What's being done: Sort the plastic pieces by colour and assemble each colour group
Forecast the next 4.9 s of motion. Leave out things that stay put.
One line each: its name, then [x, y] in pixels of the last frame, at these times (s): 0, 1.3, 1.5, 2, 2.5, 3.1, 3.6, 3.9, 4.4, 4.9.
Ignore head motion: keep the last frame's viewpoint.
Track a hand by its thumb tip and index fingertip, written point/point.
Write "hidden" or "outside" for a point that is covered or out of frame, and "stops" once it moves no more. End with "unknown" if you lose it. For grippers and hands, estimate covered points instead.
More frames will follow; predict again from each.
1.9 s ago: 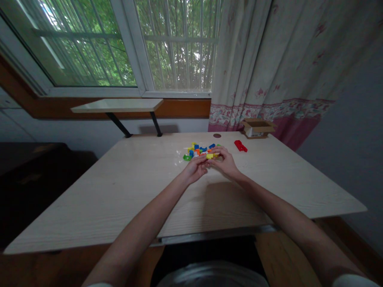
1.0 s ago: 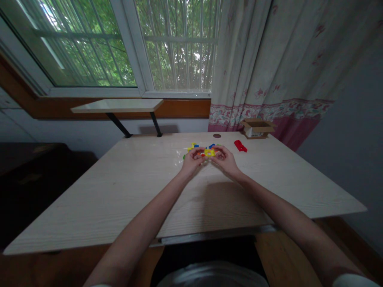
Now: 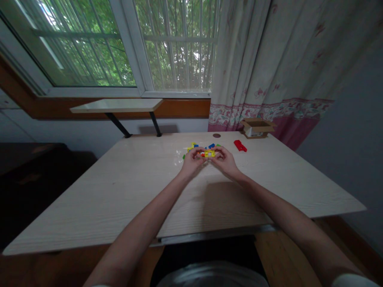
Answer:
right hand: [210, 158]/[211, 150] [210, 158]/[211, 150] [210, 157]/[210, 149] [210, 156]/[209, 149] [212, 154]/[211, 150] [213, 154]/[213, 155] [214, 153]/[212, 155] [213, 153]/[212, 158] [213, 154]/[212, 159] [212, 155]/[212, 153]

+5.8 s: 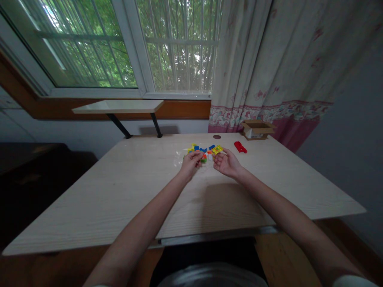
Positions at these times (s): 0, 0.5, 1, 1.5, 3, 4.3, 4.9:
yellow plastic block: [217, 150] [235, 143] [256, 149] [256, 148] [253, 142] stops
left hand: [205, 154]/[204, 154] [205, 153]/[203, 155] [205, 154]/[202, 155] [205, 154]/[202, 156] [203, 154]/[201, 156] [183, 152]/[185, 152] [183, 155]/[184, 156]
right hand: [222, 148]/[217, 153] [234, 145]/[235, 142] [254, 151]/[260, 147] [257, 150]/[255, 148] [254, 145]/[252, 141] [214, 146]/[211, 146] [194, 152]/[190, 149]

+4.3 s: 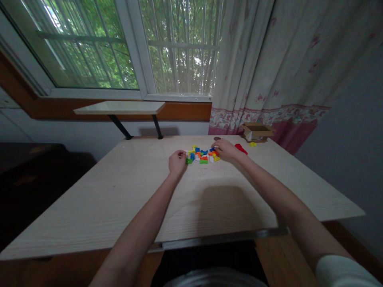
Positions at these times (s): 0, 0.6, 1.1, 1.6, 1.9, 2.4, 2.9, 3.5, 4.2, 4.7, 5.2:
yellow plastic block: [191, 152] [191, 151] [197, 147] [211, 159] [212, 157] [212, 156] [213, 158] [216, 156] [213, 157] stops
left hand: [184, 154]/[186, 154] [184, 157]/[185, 158] [188, 157]/[189, 157] [208, 160]/[206, 158] [208, 161]/[207, 156] [208, 161]/[207, 154] [212, 163]/[210, 155] [212, 163]/[211, 155] [212, 162]/[210, 155] [210, 157]/[206, 154] [211, 158]/[207, 157]
right hand: [215, 148]/[212, 148] [194, 154]/[191, 151] [200, 146]/[198, 144] [213, 161]/[211, 156] [212, 161]/[212, 152] [213, 161]/[212, 153] [212, 163]/[212, 155] [214, 161]/[211, 154] [212, 162]/[210, 155] [212, 159]/[212, 155] [214, 157]/[213, 156]

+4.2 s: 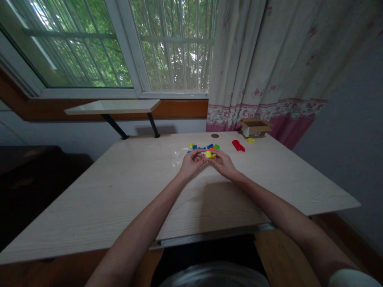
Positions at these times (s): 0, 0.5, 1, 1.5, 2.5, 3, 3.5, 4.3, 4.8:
left hand: [209, 160]/[207, 153] [206, 154]/[203, 151] [207, 156]/[203, 155] [207, 156]/[204, 154] [206, 155]/[203, 151] [207, 158]/[204, 148] [207, 157]/[203, 149] [203, 154]/[204, 150] [202, 152]/[201, 150]

